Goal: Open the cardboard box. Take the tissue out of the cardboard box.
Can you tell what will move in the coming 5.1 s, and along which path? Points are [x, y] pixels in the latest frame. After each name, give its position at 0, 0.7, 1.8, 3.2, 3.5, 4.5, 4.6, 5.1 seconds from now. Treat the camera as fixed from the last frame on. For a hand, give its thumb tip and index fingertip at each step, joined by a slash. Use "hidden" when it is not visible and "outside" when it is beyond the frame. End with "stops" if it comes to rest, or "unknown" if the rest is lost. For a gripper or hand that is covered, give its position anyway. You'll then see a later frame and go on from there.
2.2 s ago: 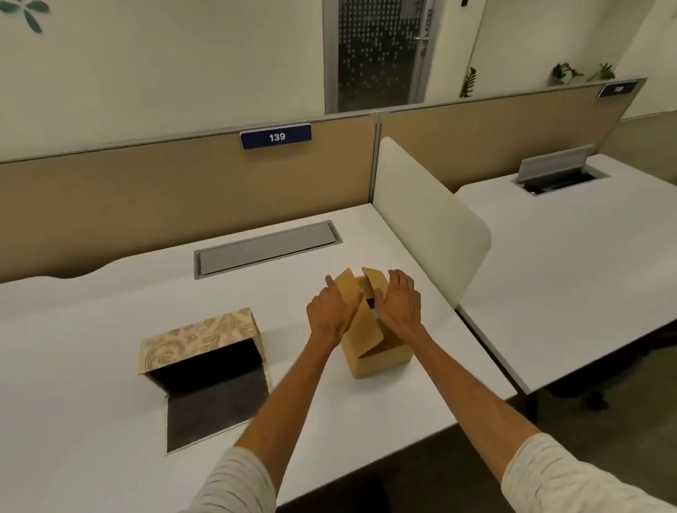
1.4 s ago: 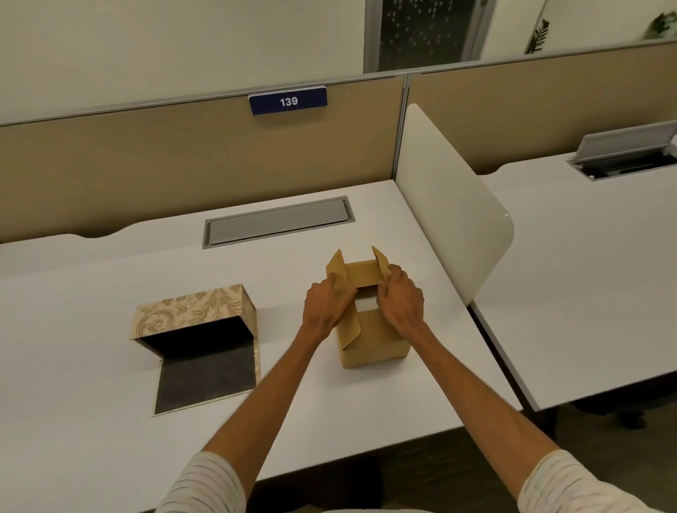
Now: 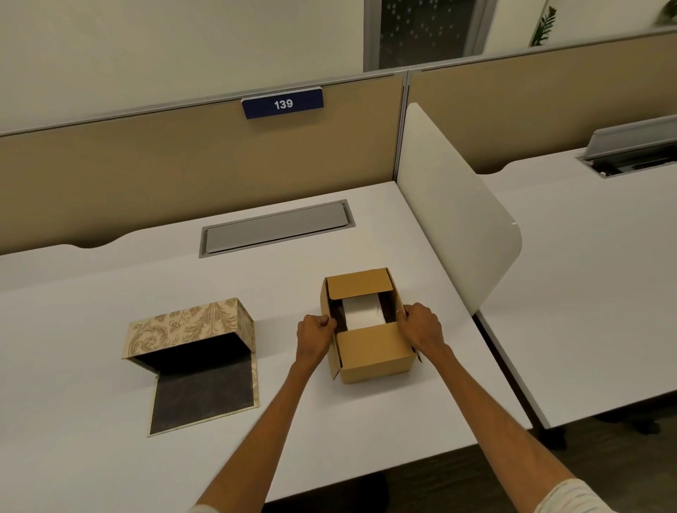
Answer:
left hand: [331, 323]/[321, 336] [337, 296]/[333, 276] [328, 285]/[341, 276] [365, 293]/[344, 280] [370, 292]/[335, 290] [370, 289]/[353, 297] [371, 288]/[353, 298] [371, 273]/[375, 289]
right hand: [401, 312]/[406, 329] [381, 322]/[378, 327] [392, 376]/[387, 359] [363, 331]/[383, 322] [361, 329]/[377, 340] [348, 325]/[364, 331] [349, 325]/[362, 330] [362, 304]/[366, 313]

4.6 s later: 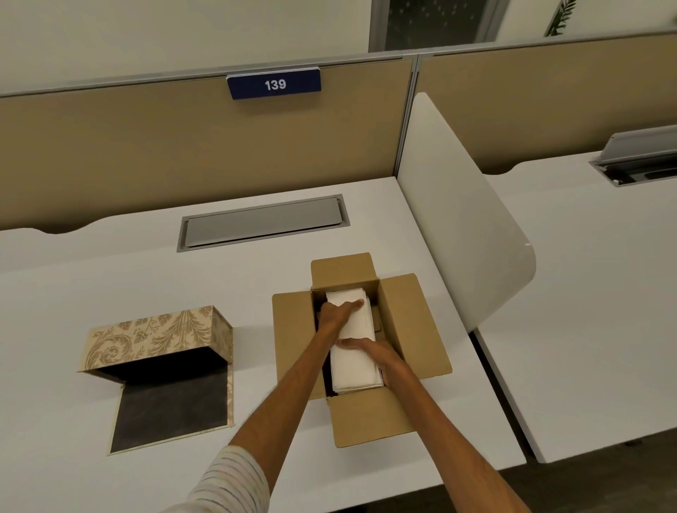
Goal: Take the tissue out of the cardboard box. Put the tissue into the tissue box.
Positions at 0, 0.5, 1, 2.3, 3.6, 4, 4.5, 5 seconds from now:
stack of white tissues: [352, 338] [361, 330] [349, 331] [61, 420] [141, 388] [143, 390] [133, 389] [141, 392]
left hand: [362, 301]/[343, 308] [363, 287]/[366, 303] [330, 276]/[328, 279] [53, 387]/[74, 372] [111, 384]/[107, 388] [115, 383]/[108, 386] [138, 390]/[104, 372] [123, 418]/[112, 378]
right hand: [335, 345]/[350, 347] [350, 326]/[355, 332] [345, 324]/[355, 323] [155, 362]/[152, 360] [205, 359]/[217, 360] [202, 367]/[221, 359] [153, 417]/[174, 371] [205, 399]/[179, 367]

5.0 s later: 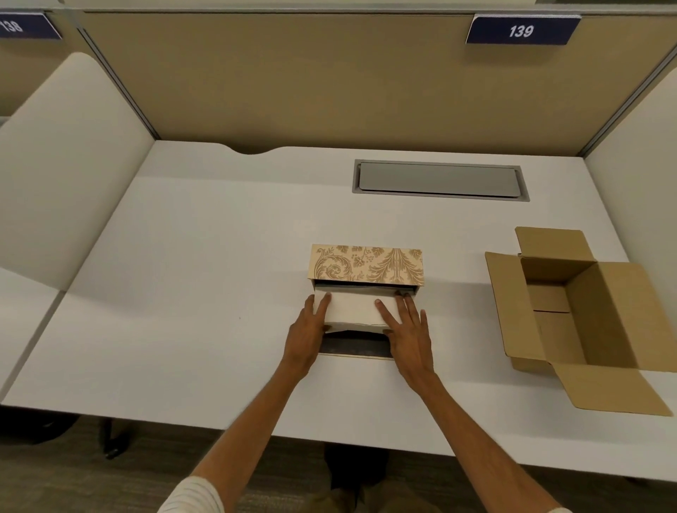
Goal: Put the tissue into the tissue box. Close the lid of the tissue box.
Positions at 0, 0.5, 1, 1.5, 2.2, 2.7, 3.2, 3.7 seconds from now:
beige floral-patterned tissue box: [366, 273] [366, 273] [367, 274] [364, 273] [363, 305] [363, 321] [363, 330] [362, 331]
left hand: [328, 329]/[324, 293] [332, 330]/[320, 298] [348, 267]/[341, 243] [335, 271]/[321, 245] [318, 294]/[314, 282] [318, 334]/[309, 299] [316, 351]/[312, 321] [340, 354]/[317, 319]
right hand: [394, 332]/[383, 299] [389, 327]/[400, 298] [386, 271]/[405, 245] [384, 277]/[412, 246] [392, 316]/[413, 282] [394, 343]/[409, 310] [395, 359]/[409, 325] [387, 358]/[409, 329]

